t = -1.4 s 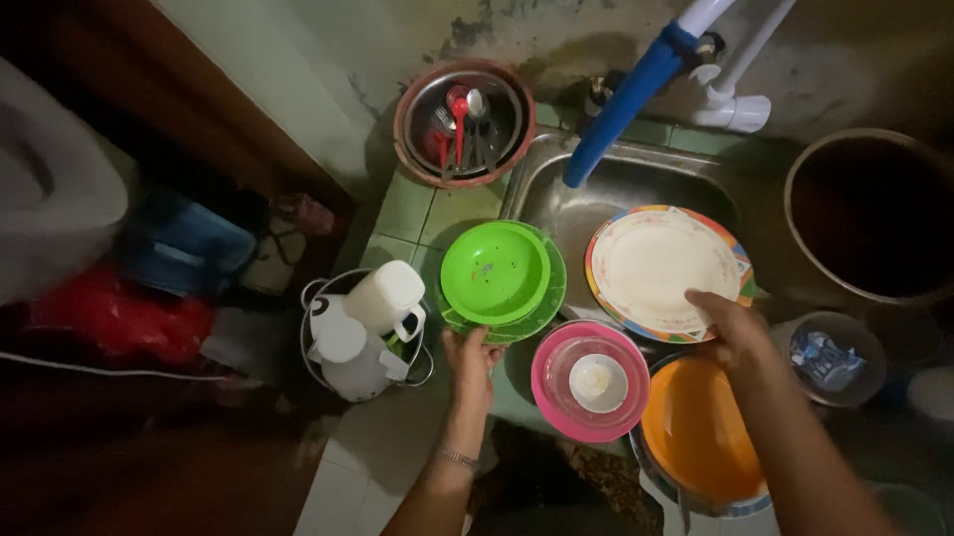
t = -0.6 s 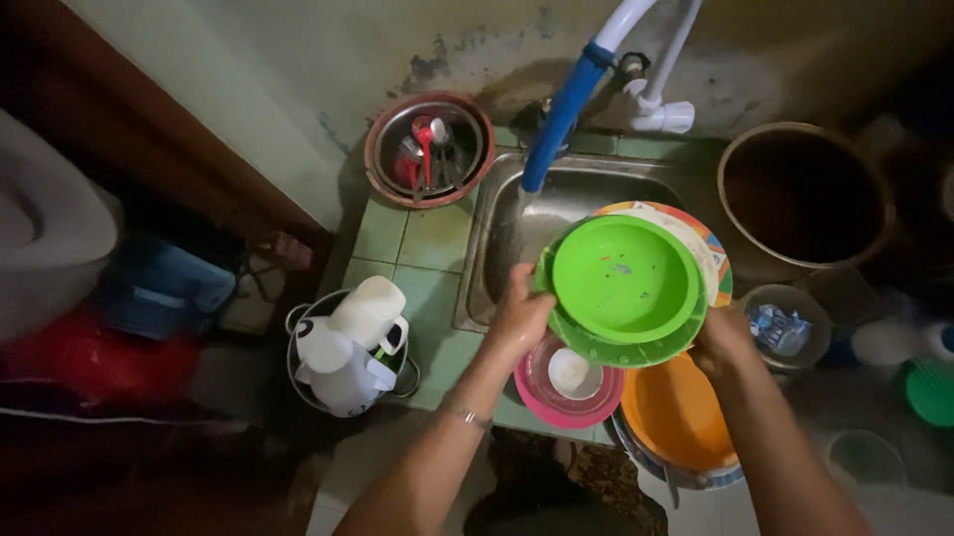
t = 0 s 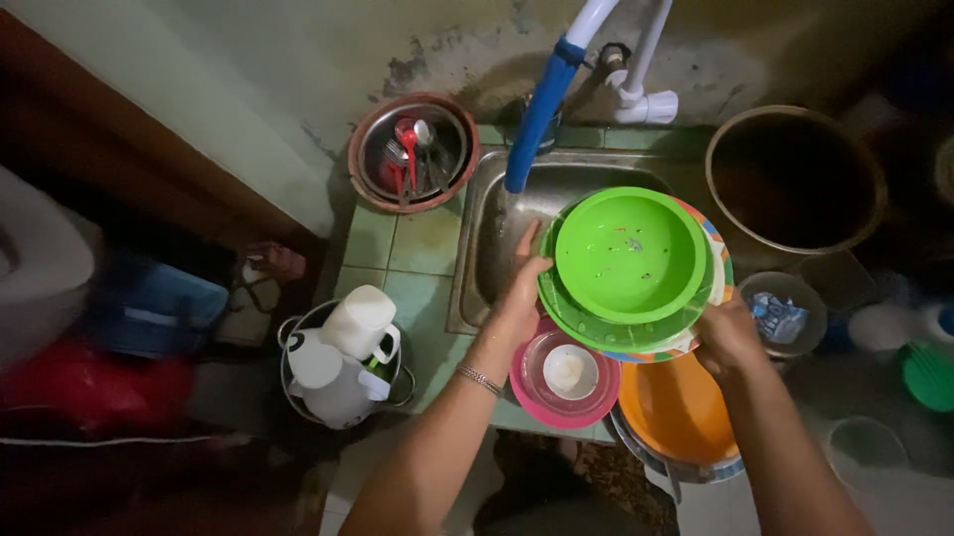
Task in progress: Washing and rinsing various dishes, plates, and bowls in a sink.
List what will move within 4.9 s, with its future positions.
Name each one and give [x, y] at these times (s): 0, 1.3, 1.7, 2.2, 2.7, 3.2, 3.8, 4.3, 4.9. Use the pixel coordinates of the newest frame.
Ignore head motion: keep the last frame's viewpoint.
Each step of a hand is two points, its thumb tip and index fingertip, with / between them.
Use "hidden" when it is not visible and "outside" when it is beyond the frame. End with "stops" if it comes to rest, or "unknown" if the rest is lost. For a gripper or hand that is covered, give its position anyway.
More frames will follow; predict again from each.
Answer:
green plastic bowl: [630, 255] [566, 275] [548, 273] [479, 299] [480, 306] [480, 314] [479, 317] [499, 307] [501, 291]
green plate: [625, 337] [566, 357] [554, 358] [486, 384] [486, 395] [485, 402] [490, 402] [510, 390] [528, 368]
plate with multicolored rim: [717, 272] [552, 373] [511, 366] [454, 394] [456, 405] [453, 411] [457, 415] [477, 403] [491, 392]
orange plastic bowl: [680, 400] [680, 400] [680, 400] [680, 400] [682, 393] [697, 345] [604, 236] [629, 223] [593, 240]
left hand: [552, 262]/[544, 221] [508, 305]/[523, 295] [490, 304]/[507, 295] [429, 331]/[437, 312] [432, 343]/[445, 330] [432, 350]/[427, 325] [434, 355]/[434, 333] [453, 346]/[440, 320] [465, 334]/[449, 307]
right hand: [680, 296]/[678, 273] [614, 273]/[617, 244] [636, 242]/[615, 237] [682, 330]/[688, 312] [730, 406]/[754, 398] [745, 359]/[760, 347] [636, 255]/[638, 233] [690, 258]/[722, 229] [637, 267]/[668, 222]

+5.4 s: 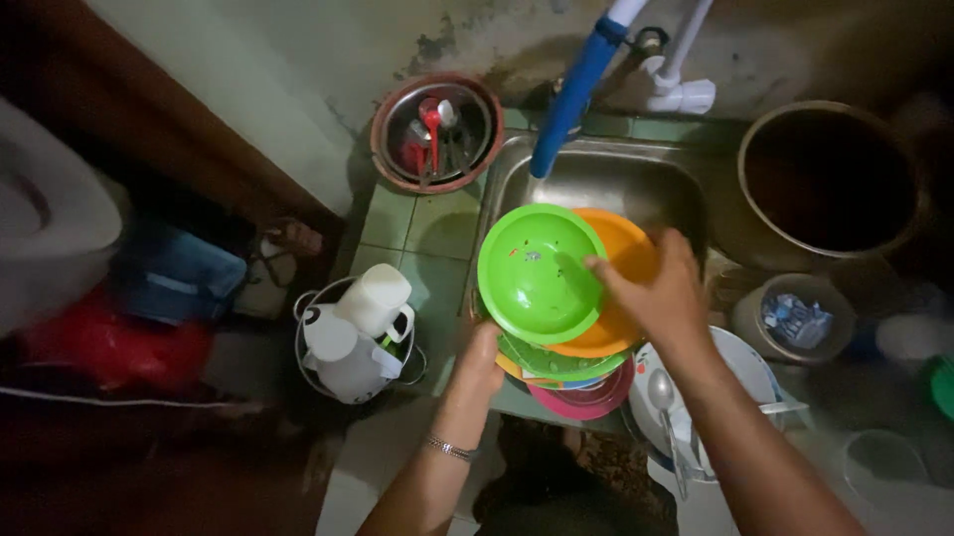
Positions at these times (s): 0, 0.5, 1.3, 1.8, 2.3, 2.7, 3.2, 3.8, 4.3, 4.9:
green plastic bowl: [543, 274] [570, 294] [538, 303] [534, 330] [492, 360] [496, 368] [517, 343] [514, 330] [500, 345] [496, 365]
green plate: [558, 363] [541, 371] [541, 387] [538, 421] [499, 454] [506, 466] [530, 434] [524, 421] [511, 440] [513, 456]
plate with multicolored rim: [529, 378] [515, 381] [493, 386] [477, 411] [438, 444] [441, 457] [467, 429] [469, 419] [455, 434] [446, 451]
orange plastic bowl: [614, 283] [639, 272] [465, 307] [456, 333] [413, 362] [412, 373] [438, 350] [437, 334] [420, 348] [416, 373]
white plate with faint floral rim: [593, 265] [593, 265] [593, 265] [593, 265] [593, 265] [578, 257] [608, 227] [681, 198] [635, 235] [584, 252]
left hand: [509, 310]/[502, 283] [497, 321]/[507, 302] [445, 301]/[482, 291] [444, 346]/[472, 331] [405, 377]/[435, 360] [404, 390]/[430, 371] [432, 362]/[458, 346] [431, 353]/[455, 336] [416, 368]/[440, 352] [410, 384]/[438, 367]
right hand: [597, 265]/[650, 238] [615, 283]/[620, 245] [577, 291]/[586, 254] [590, 280]/[568, 269] [623, 270]/[644, 255] [620, 254]/[643, 247] [636, 216]/[648, 211] [721, 202]/[742, 188] [671, 233]/[687, 220] [620, 247]/[644, 238]

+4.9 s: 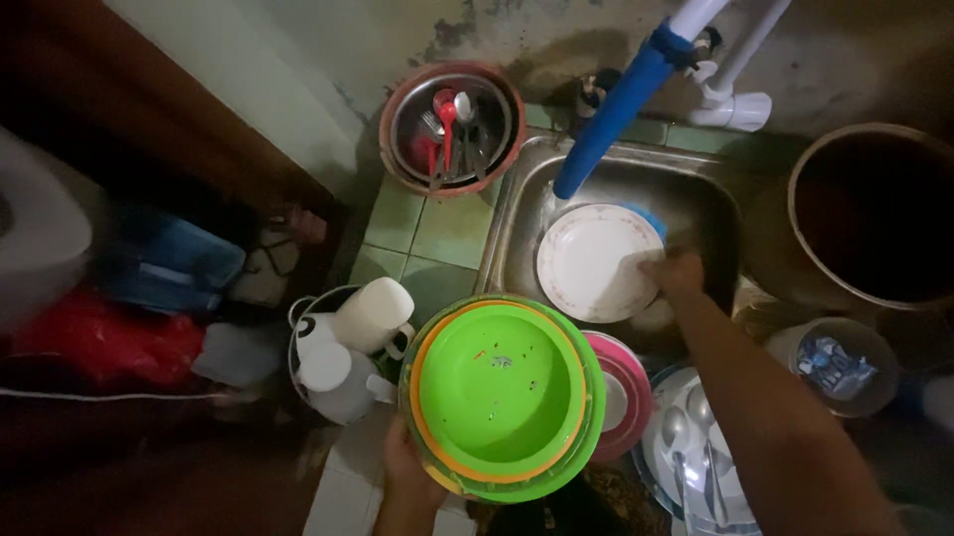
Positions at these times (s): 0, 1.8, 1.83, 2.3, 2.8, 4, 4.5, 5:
green plastic bowl: [501, 389] hidden hidden hidden [512, 441] [524, 459] [567, 452] [681, 480]
green plate: [514, 490] hidden hidden hidden [610, 496] [628, 484] [657, 503] outside
plate with multicolored rim: [444, 479] hidden hidden hidden [433, 515] outside [467, 516] [582, 525]
orange plastic bowl: [416, 392] hidden hidden hidden [431, 421] [429, 468] [476, 456] [606, 486]
pink bowl holding a clear bowl and white cup: [617, 398] [540, 360] [543, 361] [532, 394] stops
white bowl with orange flowers: [701, 444] [701, 444] [701, 444] [701, 444] [738, 435] [607, 271] [605, 267] [620, 272]
blue-rimmed cartoon plate: outside outside outside outside [656, 434] [549, 285] [647, 229] [665, 235]
bunch of metal spoons: [695, 444] [695, 444] [695, 444] [695, 444] [724, 447] [596, 285] [580, 280] [606, 306]
right hand: [640, 259]/[666, 250] [555, 349]/[550, 343] [554, 348]/[550, 343] [786, 508]/[835, 516] [754, 481]/[764, 472] [633, 295]/[638, 281] [643, 274]/[662, 286] [788, 500]/[729, 474]

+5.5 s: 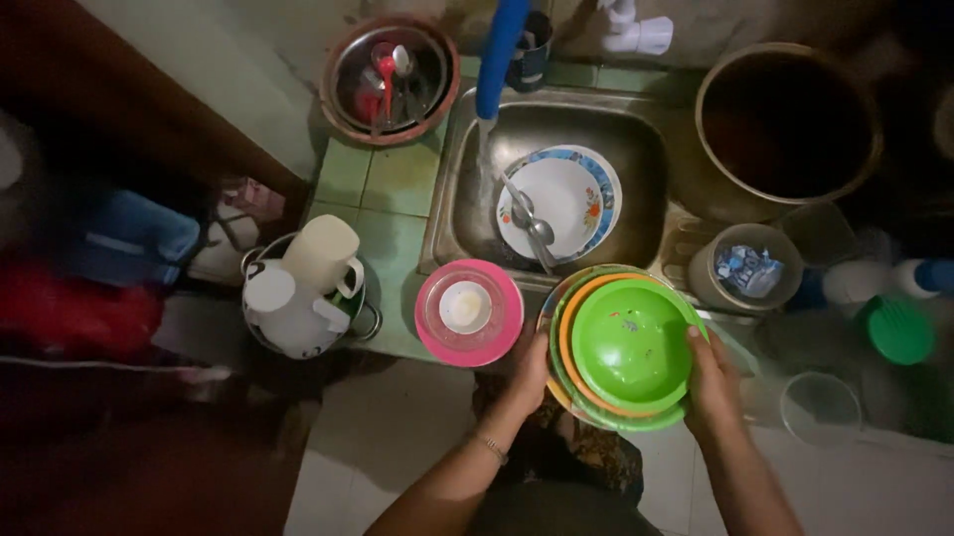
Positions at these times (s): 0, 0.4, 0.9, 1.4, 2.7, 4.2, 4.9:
green plastic bowl: [637, 345] [625, 315] [628, 309] [648, 311] [491, 171] [505, 165] [508, 158]
green plate: [632, 423] [623, 393] [627, 383] stops
plate with multicolored rim: [559, 387] [581, 383] [533, 312] stops
orange plastic bowl: [566, 347] [587, 360] [554, 271] stops
left hand: [547, 324]/[562, 313] [552, 309]/[545, 294] [586, 329]/[558, 287] [606, 331]/[591, 281] [448, 155]/[448, 150] [471, 179]/[471, 165] [490, 191]/[486, 193]
right hand: [698, 329]/[686, 320] [684, 312]/[687, 305] [670, 325]/[687, 308] [681, 324]/[700, 301] [473, 186]/[474, 182] [521, 171]/[522, 158] [544, 161]/[532, 123]

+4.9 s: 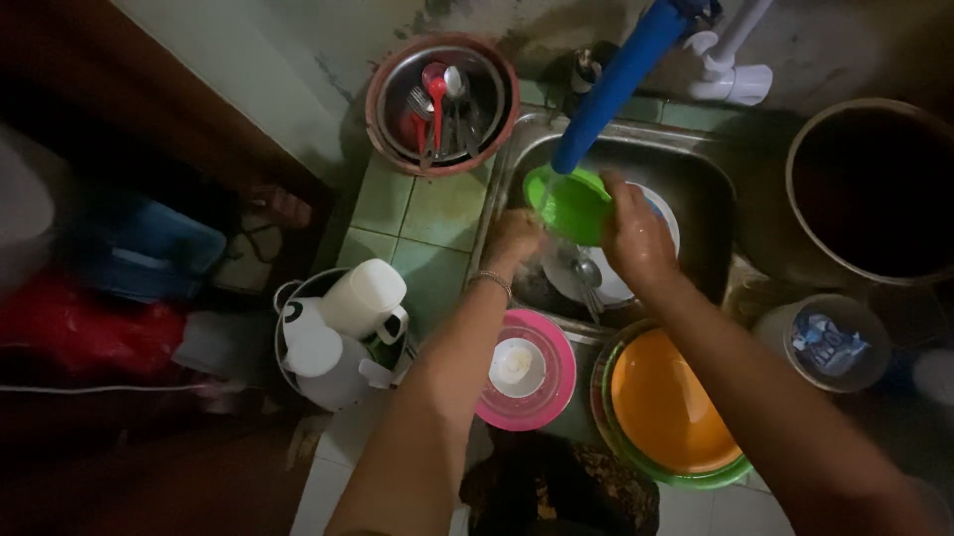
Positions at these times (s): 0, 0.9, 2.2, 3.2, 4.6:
green plastic bowl: [569, 205] [696, 385] [665, 406] stops
white bowl with orange flowers: [604, 253] [604, 253] [604, 253] [604, 253] [609, 202]
bunch of metal spoons: [587, 281] [587, 281] [563, 218] [459, 121] [460, 111]
left hand: [540, 231]/[534, 231] [561, 281]/[562, 261] [564, 238]/[565, 240] [484, 177]/[495, 175] [546, 255]/[543, 255]
right hand: [615, 219]/[608, 177] [729, 378]/[739, 329] [568, 225]/[562, 236] [467, 126]/[473, 122] [638, 206]/[647, 174]

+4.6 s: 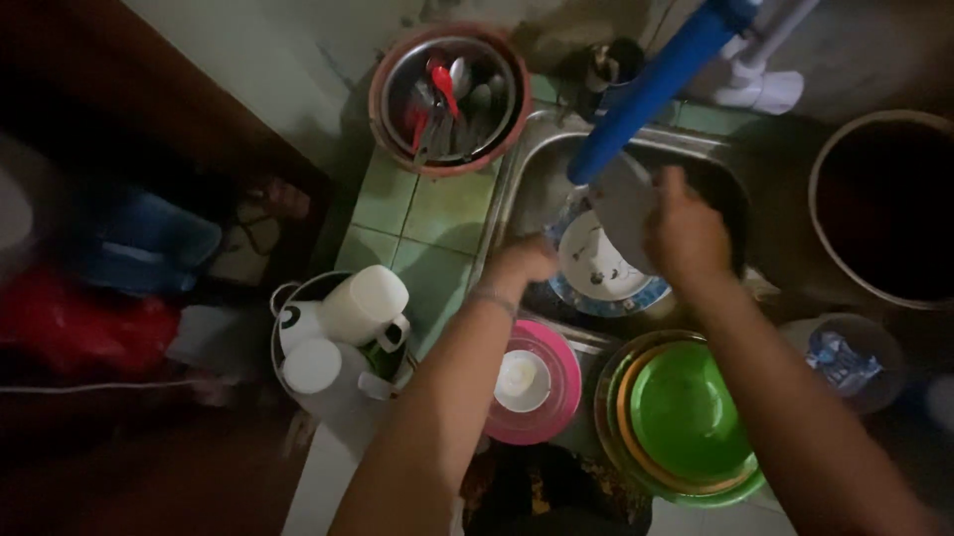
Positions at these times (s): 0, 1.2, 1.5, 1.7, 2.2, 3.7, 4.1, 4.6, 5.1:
green plastic bowl: [692, 412] [652, 315] [643, 281] [641, 293] [649, 349] [600, 316] [580, 265] [555, 244] [584, 267]
orange plastic bowl: [626, 417] [613, 372] [636, 356] [678, 369] [737, 346] [689, 317] [591, 325] [556, 289] [581, 283]
white plate with faint floral rim: hidden [712, 229] [712, 229] [712, 229] [712, 229] hidden hidden [795, 136] [580, 225]
blue plastic plate: hidden hidden hidden hidden hidden hidden hidden [785, 134] [777, 157]
white bowl with orange flowers: [628, 210] [875, 386] [734, 413] [719, 409] [682, 402] stops
blue-rimmed cartoon plate: [607, 261] [607, 261] [607, 261] [607, 261] [607, 261] [611, 229] [666, 204] [731, 180] [672, 190]
left hand: [558, 260]/[554, 259] [610, 282]/[604, 254] [588, 265]/[580, 238] [591, 276]/[585, 245] [597, 313]/[608, 280] [544, 302]/[544, 276] [541, 259]/[535, 237] [527, 226]/[519, 214] [567, 183]/[571, 189]
right hand: [659, 216]/[669, 183] [904, 446]/outside [789, 449]/[811, 435] [767, 439]/[789, 417] [770, 400]/[791, 379] [628, 239]/[621, 239] [676, 218]/[683, 205] [739, 207]/[773, 173] [690, 228]/[698, 206]

